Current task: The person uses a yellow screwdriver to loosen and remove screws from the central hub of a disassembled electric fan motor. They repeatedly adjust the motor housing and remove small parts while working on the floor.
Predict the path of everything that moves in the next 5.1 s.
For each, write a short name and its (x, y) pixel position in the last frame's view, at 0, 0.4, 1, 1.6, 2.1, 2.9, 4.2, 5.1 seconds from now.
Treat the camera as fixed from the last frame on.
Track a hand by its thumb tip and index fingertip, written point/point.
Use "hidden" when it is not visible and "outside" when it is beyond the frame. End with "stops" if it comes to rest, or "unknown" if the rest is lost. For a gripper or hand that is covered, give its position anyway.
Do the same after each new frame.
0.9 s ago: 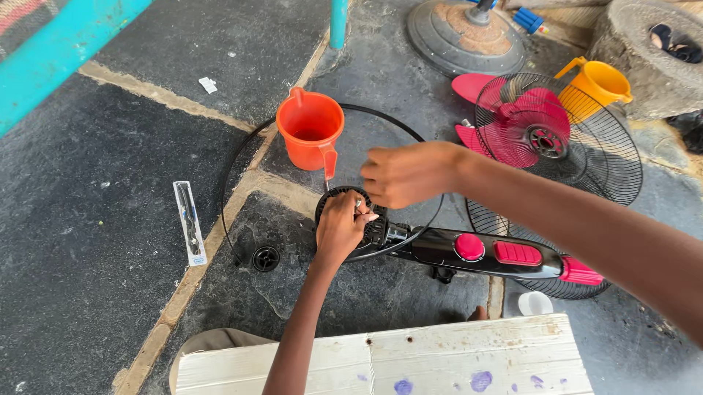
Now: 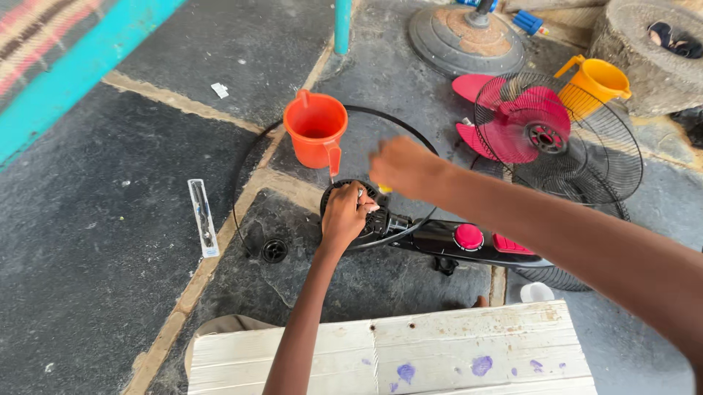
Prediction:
yellow-handled screwdriver: (384, 187) (403, 173) (382, 191) (388, 180) (379, 202) (435, 192) (424, 200) (418, 200)
left hand: (375, 204)/(360, 204) (374, 205)/(364, 198) (376, 207)/(364, 203) (371, 210)/(360, 203) (374, 213)/(361, 208) (304, 231)/(301, 228) (290, 239)/(292, 226) (299, 241)/(296, 231)
right hand: (397, 182)/(396, 177) (397, 185)/(384, 171) (398, 186)/(396, 183) (389, 199)/(395, 195) (392, 197)/(390, 190) (430, 199)/(436, 191) (422, 208)/(427, 204) (417, 208)/(425, 200)

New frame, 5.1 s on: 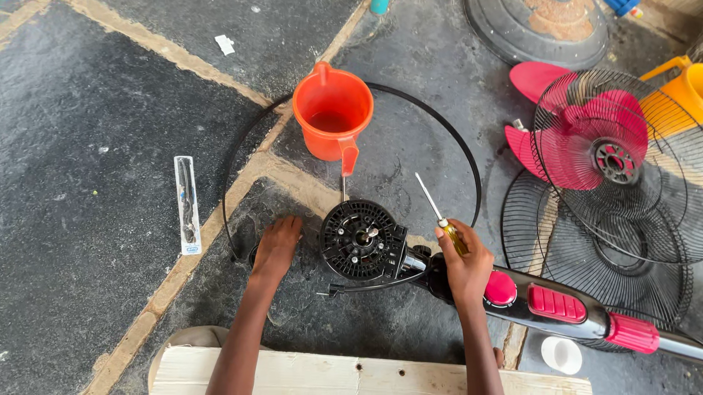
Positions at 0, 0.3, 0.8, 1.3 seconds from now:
left hand: (297, 238)/(295, 226) (296, 249)/(296, 233) (279, 250)/(292, 237) (277, 213)/(279, 207)

